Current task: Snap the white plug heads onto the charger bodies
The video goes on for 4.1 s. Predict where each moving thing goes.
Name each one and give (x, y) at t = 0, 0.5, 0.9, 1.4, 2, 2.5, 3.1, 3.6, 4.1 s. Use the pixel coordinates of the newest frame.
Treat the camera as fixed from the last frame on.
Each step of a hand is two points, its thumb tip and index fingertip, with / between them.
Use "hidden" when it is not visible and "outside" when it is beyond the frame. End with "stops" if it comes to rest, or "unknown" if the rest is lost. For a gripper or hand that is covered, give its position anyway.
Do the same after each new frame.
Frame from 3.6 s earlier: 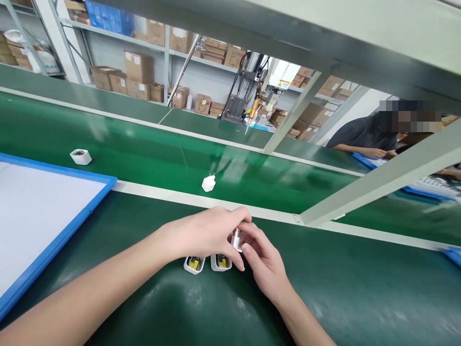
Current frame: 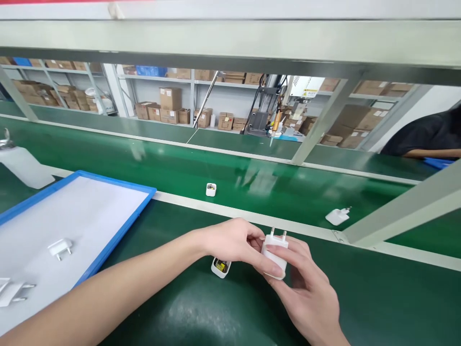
white charger body: (274, 259) (230, 202) (190, 182) (259, 198) stops
white two-pin plug head: (277, 240) (234, 195) (192, 177) (262, 194) stops
white charger body: (211, 189) (211, 189) (211, 189) (214, 206) (225, 239) (225, 239) (248, 237) (248, 234) (245, 234)
white two-pin plug head: (61, 248) (61, 248) (61, 248) (62, 229) (221, 214) (240, 221) (261, 213) (268, 217) (250, 231)
left hand: (281, 287)/(259, 258) (237, 216)/(228, 208) (201, 190)/(197, 181) (74, 230)/(75, 218) (225, 219)/(223, 211) (242, 227)/(236, 214) (251, 248)/(252, 236) (251, 246)/(252, 235) (254, 244)/(248, 237)
right hand: (265, 264)/(265, 249) (279, 231)/(291, 207) (227, 192)/(235, 183) (212, 206)/(219, 190) (241, 230)/(243, 208) (242, 227)/(242, 216) (264, 216)/(257, 205) (271, 210)/(264, 211) (250, 225)/(250, 227)

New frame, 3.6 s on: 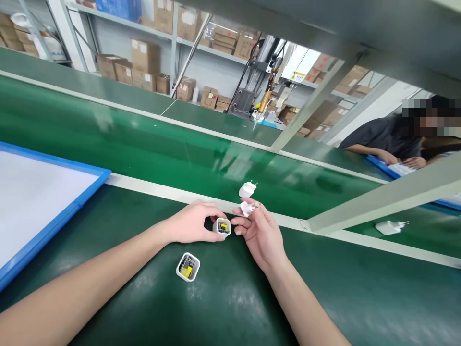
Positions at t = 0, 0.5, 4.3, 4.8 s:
white charger body: (223, 227) (220, 226) hidden (284, 187)
white two-pin plug head: (246, 209) (225, 223) hidden (291, 184)
white charger body: (188, 267) (188, 267) (174, 257) (191, 241)
white two-pin plug head: hidden hidden outside (191, 238)
left hand: (224, 238)/(226, 226) (228, 236)/(223, 228) outside (210, 254)/(202, 221)
right hand: (252, 202)/(242, 200) (226, 217)/(226, 219) (166, 269)/(157, 240) (196, 250)/(192, 237)

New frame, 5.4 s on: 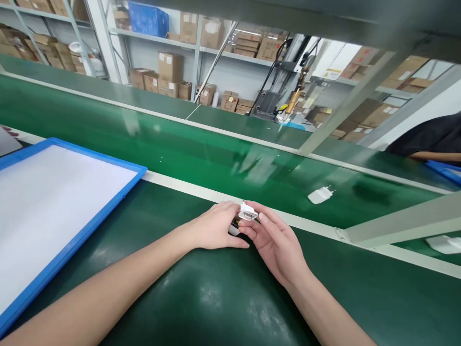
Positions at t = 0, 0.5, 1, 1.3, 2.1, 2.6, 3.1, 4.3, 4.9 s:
white charger body: (234, 227) (238, 231) (238, 231) (237, 232) (236, 229) (243, 230) (242, 233) (237, 238) (245, 241)
white two-pin plug head: (248, 212) (242, 220) (246, 225) (246, 225) (243, 223) (245, 213) (245, 219) (242, 236) (252, 232)
left hand: (247, 247)/(245, 222) (247, 242)/(235, 227) (246, 245)/(236, 228) (245, 246)/(236, 228) (248, 242)/(237, 228) (247, 237)/(242, 231) (249, 247)/(240, 235) (247, 254)/(239, 239) (252, 256)/(236, 237)
right hand: (257, 214)/(247, 205) (245, 226)/(248, 221) (246, 228)/(242, 222) (247, 228)/(242, 223) (247, 225)/(244, 216) (238, 241)/(241, 221) (253, 237)/(250, 209) (242, 239)/(240, 239) (250, 224)/(246, 228)

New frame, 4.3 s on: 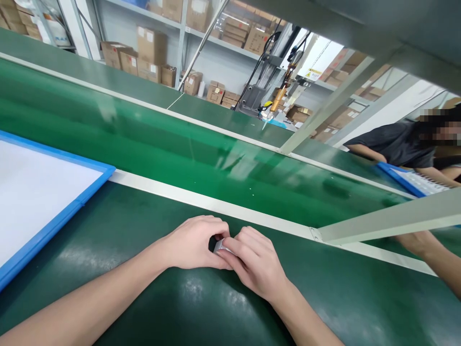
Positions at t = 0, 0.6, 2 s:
white two-pin plug head: (224, 246) (235, 241) (232, 245)
right hand: (224, 250)/(221, 249) (233, 232)/(229, 236) (230, 248)/(236, 256)

